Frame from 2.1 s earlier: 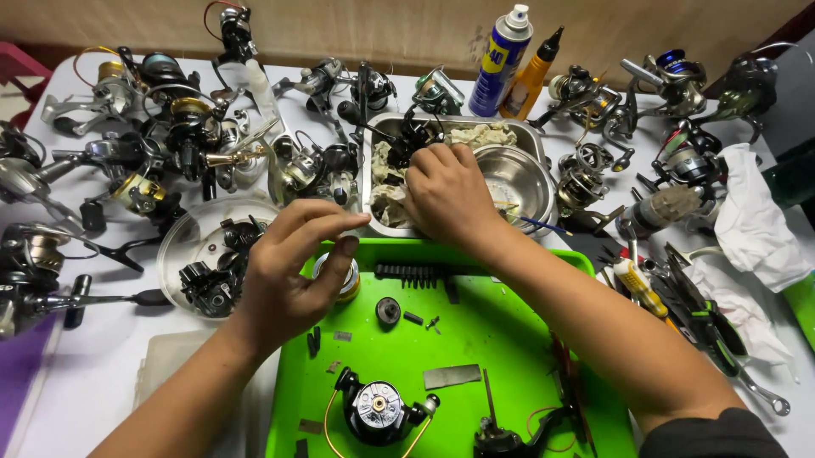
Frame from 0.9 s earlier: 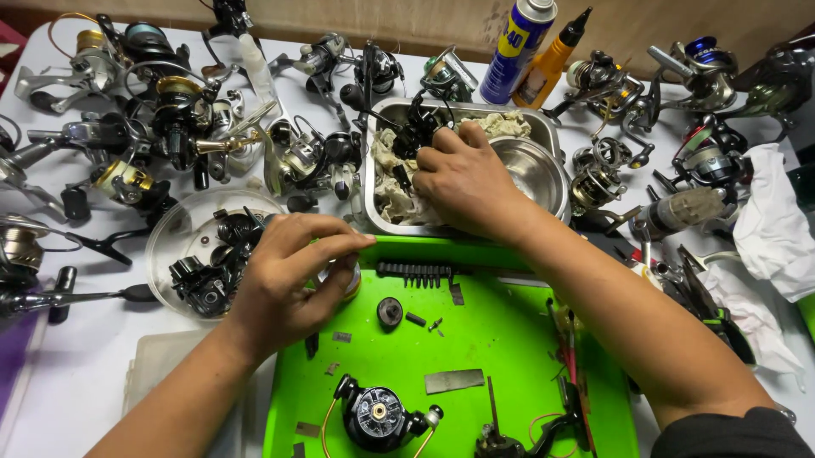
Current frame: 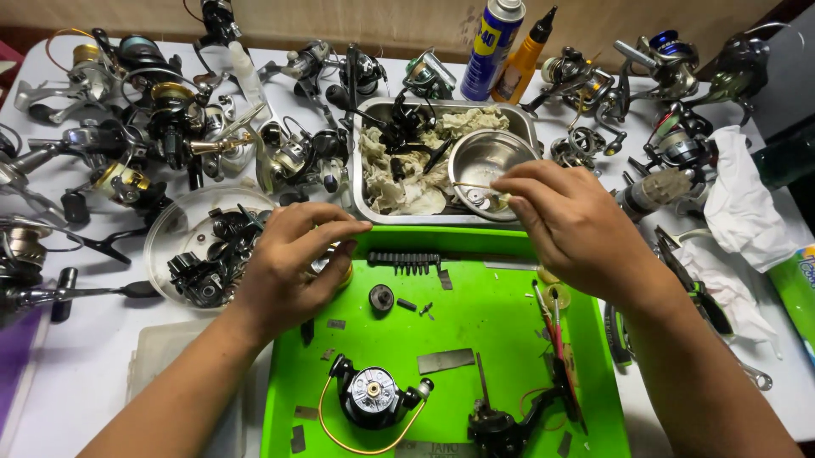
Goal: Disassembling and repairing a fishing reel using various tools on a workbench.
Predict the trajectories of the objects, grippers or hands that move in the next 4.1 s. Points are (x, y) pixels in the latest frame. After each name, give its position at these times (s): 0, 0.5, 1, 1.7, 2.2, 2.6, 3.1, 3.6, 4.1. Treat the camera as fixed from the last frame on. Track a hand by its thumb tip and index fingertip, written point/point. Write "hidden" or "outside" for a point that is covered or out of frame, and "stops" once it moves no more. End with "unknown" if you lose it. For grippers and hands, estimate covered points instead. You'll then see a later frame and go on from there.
black fishing reel body with shaft: (499, 426) (499, 426) (499, 426) (499, 426) (499, 426) (499, 426) (501, 436) (502, 420) (486, 305)
left hand: (349, 242)/(364, 227) (355, 251)/(372, 229) (386, 278)/(392, 227) (384, 267)/(390, 237) (364, 275)/(375, 207) (371, 284)/(386, 227) (380, 283)/(394, 239) (383, 276)/(394, 243) (402, 263)/(416, 201)
right hand: (512, 197)/(499, 191) (540, 256)/(536, 226) (524, 259)/(518, 243) (526, 258)/(518, 246) (499, 354)/(492, 280) (468, 381)/(442, 328) (565, 444)/(528, 400) (576, 408)/(539, 394) (540, 277)/(520, 276)

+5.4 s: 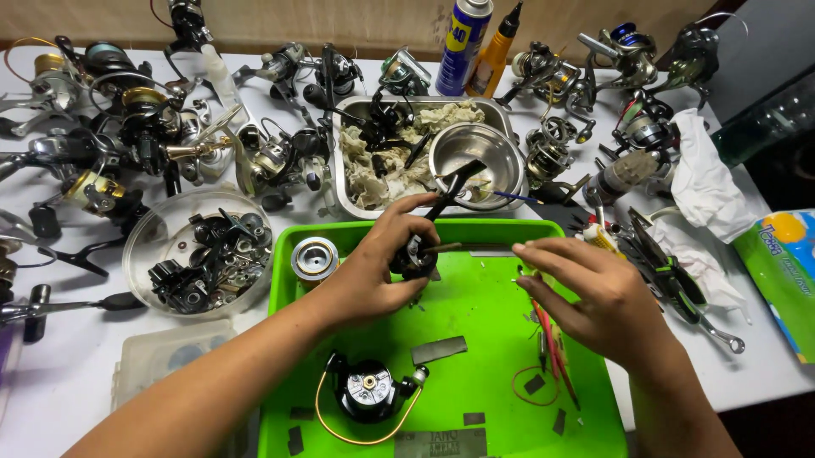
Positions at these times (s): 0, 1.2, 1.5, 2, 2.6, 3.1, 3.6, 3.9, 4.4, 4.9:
black fishing reel body with shaft: (416, 249) (404, 233) (402, 234) (400, 226) (408, 225) (405, 228) (402, 227) (403, 234) (393, 227) (386, 231)
yellow-handled screwdriver with orange shaft: (601, 240) (601, 240) (601, 240) (601, 240) (601, 240) (601, 240) (611, 245) (659, 232) (561, 244) (490, 259)
left hand: (428, 280)/(437, 240) (422, 252)/(403, 218) (417, 251)/(400, 215) (416, 244)/(394, 204) (408, 233)/(411, 193) (423, 251)/(421, 196) (423, 259)/(418, 196) (429, 268)/(424, 204) (421, 251)/(414, 193) (417, 253)/(415, 193)
right hand: (523, 278)/(512, 256) (535, 339)/(529, 313) (533, 340)/(529, 312) (533, 340)/(529, 312) (596, 307)/(598, 291) (718, 294)/(709, 314) (589, 264)/(609, 220) (636, 252)/(655, 222) (575, 280)/(547, 238) (494, 283)/(488, 249)

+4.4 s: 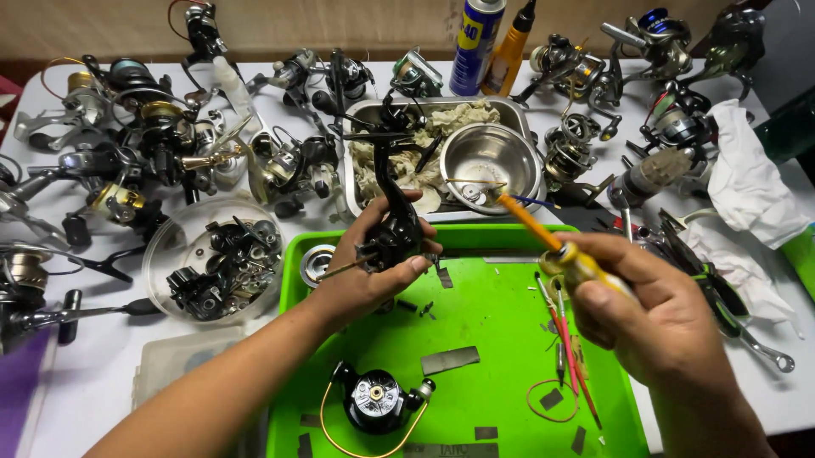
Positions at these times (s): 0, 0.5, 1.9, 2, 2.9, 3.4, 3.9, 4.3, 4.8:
black fishing reel body with shaft: (396, 235) (390, 239) (417, 270) (417, 269) (412, 261) stops
yellow-handled screwdriver with orange shaft: (567, 258) (498, 272) (513, 278) (512, 277) (504, 269) stops
left hand: (425, 260)/(419, 200) (421, 262)/(420, 200) (440, 294)/(442, 221) (439, 293)/(441, 222) (440, 281)/(433, 211) (439, 282)/(435, 217) (434, 281)/(432, 219) stops
right hand: (587, 294)/(559, 247) (502, 294)/(496, 258) (520, 287)/(508, 272) (516, 287)/(508, 272) (512, 280)/(501, 263) (516, 274)/(507, 259) (512, 289)/(512, 260) (525, 278)/(516, 238) (525, 286)/(535, 227)

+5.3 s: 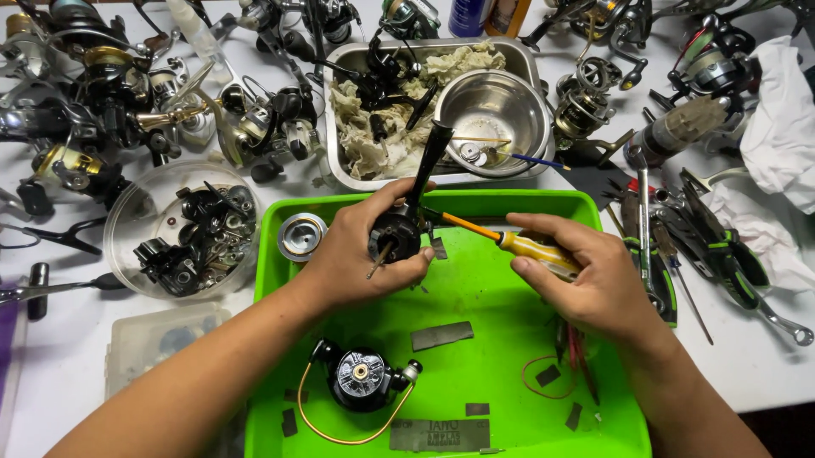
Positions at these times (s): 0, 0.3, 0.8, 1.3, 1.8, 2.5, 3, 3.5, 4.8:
black fishing reel body with shaft: (396, 233) (399, 237) (403, 246) (414, 268) (414, 266) (413, 251) (408, 247) stops
yellow-handled screwdriver with orange shaft: (509, 240) (517, 247) (538, 281) (537, 278) (542, 283) (522, 303) (516, 302) (511, 300) (509, 294)
left hand: (427, 256)/(425, 186) (430, 263)/(430, 193) (435, 272)/(442, 205) (434, 306)/(451, 239) (432, 302)/(450, 236) (441, 283)/(448, 218) (441, 279)/(446, 216) (439, 278)/(445, 211) (437, 269)/(437, 202)
right hand: (514, 265)/(508, 217) (521, 270)/(513, 240) (545, 310)/(541, 270) (544, 303)/(540, 270) (551, 308)/(545, 278) (529, 334)/(524, 285) (524, 331)/(517, 287) (519, 328)/(510, 285) (509, 317)/(502, 283)

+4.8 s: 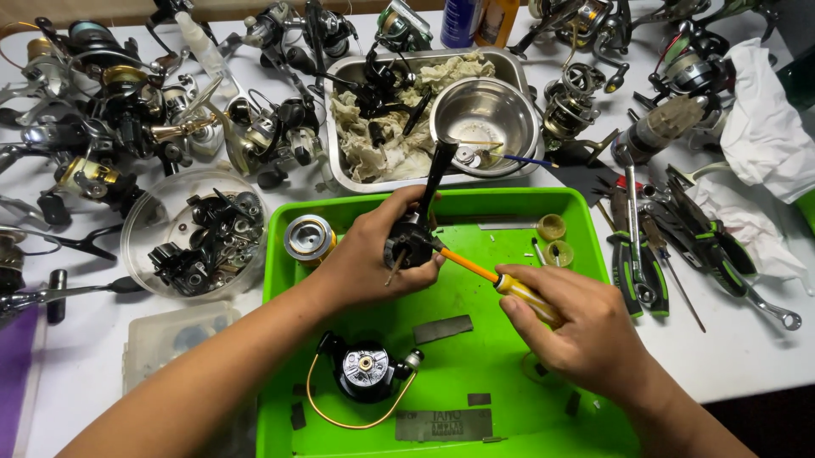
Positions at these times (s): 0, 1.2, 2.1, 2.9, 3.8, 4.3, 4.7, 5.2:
yellow-handled screwdriver with orange shaft: (507, 284) (508, 273) (509, 273) (508, 274) (505, 272) (508, 270) (529, 261) (467, 260)
right hand: (508, 305)/(501, 274) (514, 285)/(508, 276) (510, 293)/(509, 268) (513, 301)/(510, 253) (509, 299)/(502, 262) (512, 293)/(507, 260) (535, 282)/(527, 250) (436, 260)/(436, 246)

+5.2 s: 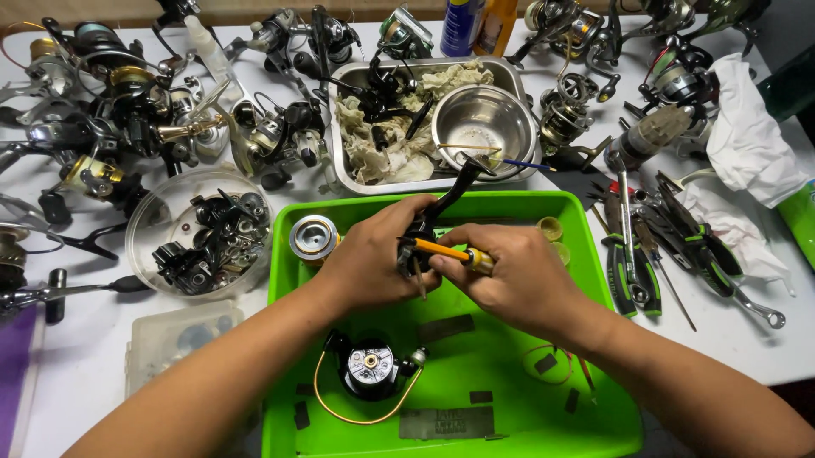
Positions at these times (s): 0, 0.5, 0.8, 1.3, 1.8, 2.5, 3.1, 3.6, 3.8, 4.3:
black fishing reel body with shaft: (419, 242) (404, 224) (386, 199) (385, 202) (385, 203) (355, 187) (388, 206) (393, 213) stops
yellow-handled screwdriver with orange shaft: (469, 257) (485, 249) (530, 235) (498, 280) (495, 273) (484, 279) (492, 270) (487, 271) stops
left hand: (442, 263)/(439, 200) (432, 250)/(427, 183) (394, 213)/(409, 160) (384, 211)/(405, 165) (384, 212)/(411, 173) (323, 168)/(386, 152) (397, 218)/(413, 173) (405, 228)/(418, 178) (417, 234)/(423, 183) (419, 234)/(423, 184)
right hand: (439, 257)/(438, 244) (464, 253)/(460, 248) (499, 256)/(490, 220) (508, 311)/(499, 270) (506, 301)/(493, 260) (489, 302)/(477, 273) (498, 296)/(490, 260) (493, 293)/(483, 262) (491, 292)/(483, 258) (495, 285)/(485, 257)

